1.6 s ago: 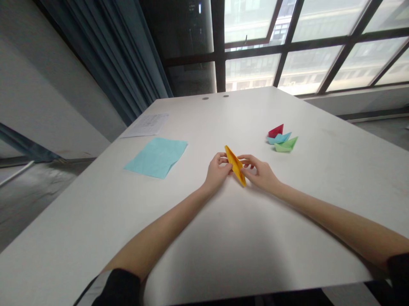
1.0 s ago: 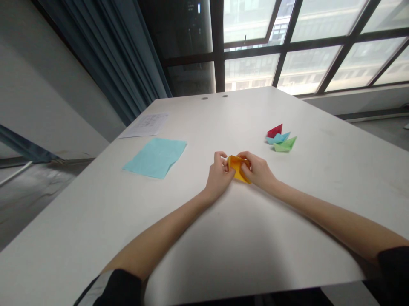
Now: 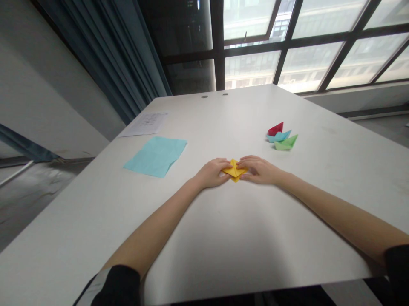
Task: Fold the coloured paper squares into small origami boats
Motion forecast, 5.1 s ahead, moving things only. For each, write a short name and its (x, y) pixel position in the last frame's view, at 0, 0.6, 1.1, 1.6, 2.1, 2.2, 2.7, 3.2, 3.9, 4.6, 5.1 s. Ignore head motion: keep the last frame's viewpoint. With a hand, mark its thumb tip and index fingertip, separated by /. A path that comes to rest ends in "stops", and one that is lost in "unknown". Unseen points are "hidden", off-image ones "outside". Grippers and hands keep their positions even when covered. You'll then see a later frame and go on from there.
yellow origami paper boat: (235, 170) (234, 170) (235, 168) (236, 170) (237, 170) (237, 169) (238, 159) (235, 169) stops
left hand: (229, 176)/(235, 169) (229, 174)/(231, 171) (225, 166)/(231, 162) (224, 168)/(231, 169) (224, 170)/(231, 165) (225, 169)/(229, 167) (227, 160)/(227, 159) (225, 166)/(229, 166) (232, 175)/(233, 174) (236, 174)/(231, 170) (236, 174)/(228, 170)
right hand: (243, 178)/(236, 169) (243, 175)/(238, 170) (244, 164)/(238, 158) (243, 165)/(237, 165) (244, 164)/(239, 164) (244, 164)/(239, 164) (247, 159)/(245, 156) (245, 166)/(243, 165) (244, 171)/(239, 171) (243, 169)/(239, 168) (242, 169)/(246, 168)

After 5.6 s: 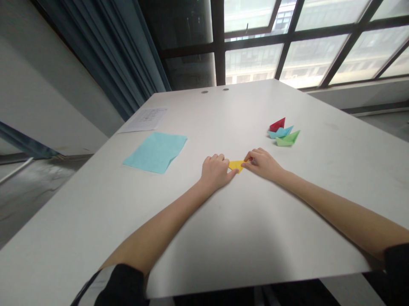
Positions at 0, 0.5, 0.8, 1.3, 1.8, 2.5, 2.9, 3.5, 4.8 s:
yellow origami paper boat: (236, 166) (237, 163) (236, 156) (236, 160) (240, 163) (236, 157) (236, 156) (240, 166) (237, 156)
left hand: (238, 170)/(227, 167) (235, 168)/(231, 162) (236, 161)/(234, 159) (237, 158)/(231, 158) (232, 164)/(235, 155) (234, 160)/(233, 156) (240, 164)/(229, 153) (239, 159)/(240, 162) (227, 152)/(228, 150)
right hand: (243, 165)/(244, 162) (244, 163)/(244, 161) (243, 162)/(245, 161) (239, 166)/(240, 163) (245, 160)/(243, 153) (243, 160)/(241, 157) (242, 161)/(245, 155) (243, 157)/(242, 157) (244, 156)/(243, 158)

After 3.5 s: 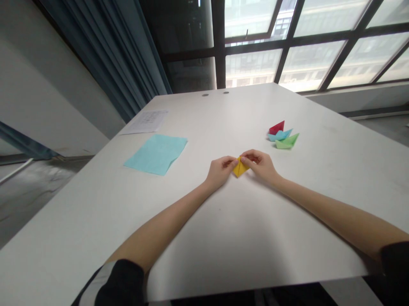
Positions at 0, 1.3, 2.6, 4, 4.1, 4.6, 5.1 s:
yellow origami paper boat: (240, 167) (236, 158) (242, 161) (236, 156) (237, 156) (240, 156) (239, 167)
left hand: (238, 161)/(240, 164) (227, 154)/(228, 152) (242, 166)/(238, 165) (234, 158)/(231, 162) (234, 158)/(231, 162) (239, 161)/(235, 158) (234, 164)/(238, 162)
right hand: (242, 159)/(241, 159) (243, 158)/(242, 160) (241, 159)/(240, 157) (241, 159)/(241, 161) (241, 160)/(241, 161) (245, 155)/(246, 158) (246, 165)/(246, 167)

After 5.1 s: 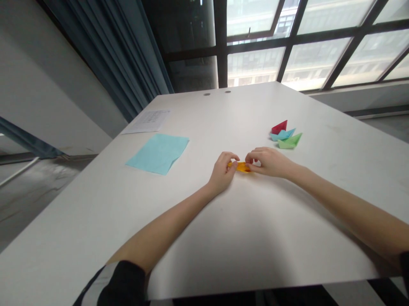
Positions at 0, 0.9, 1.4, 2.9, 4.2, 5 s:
yellow origami paper boat: (242, 167) (243, 170) (244, 170) (296, 154) stops
left hand: (236, 164)/(240, 162) (247, 176)/(243, 166) (248, 178)/(243, 167) unknown
right hand: (249, 165)/(248, 167) (250, 174)/(245, 163) (250, 172)/(244, 165) (299, 152)/(294, 153) (302, 154)/(294, 153) (304, 152)/(294, 151)

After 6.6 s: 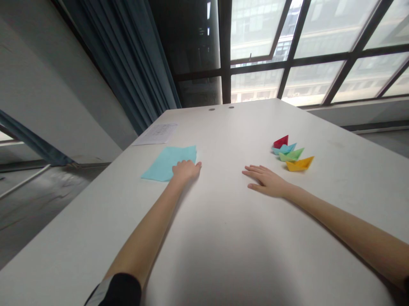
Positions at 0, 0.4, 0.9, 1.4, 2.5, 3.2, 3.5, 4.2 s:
light blue paper square: (170, 163) (207, 171) (218, 175) (230, 176) (241, 170) (241, 178) stops
left hand: (200, 163)/(190, 166) (235, 177)/(226, 180) (238, 177)/(230, 181) (214, 166)/(206, 163) (219, 171)/(217, 161) (214, 169)/(220, 168) (210, 168)/(221, 168) (238, 184)/(236, 170)

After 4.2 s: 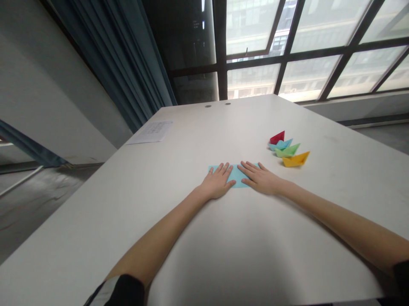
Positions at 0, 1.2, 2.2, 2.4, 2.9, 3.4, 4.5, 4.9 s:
light blue paper square: (236, 176) (234, 176) (237, 162) (237, 161) (242, 179) (239, 174) (233, 173) (233, 177)
left hand: (235, 181)/(233, 167) (227, 187)/(221, 163) (228, 164)/(229, 163) (228, 165)/(228, 166) (233, 166)/(230, 171) (223, 162)/(218, 164) (206, 168)/(206, 167) (205, 169)/(212, 169)
right hand: (242, 181)/(238, 166) (234, 172)/(232, 165) (245, 154)/(243, 154) (245, 154)/(243, 153) (235, 163)/(234, 158) (245, 157)/(242, 148) (254, 163)/(252, 163) (253, 164)/(248, 166)

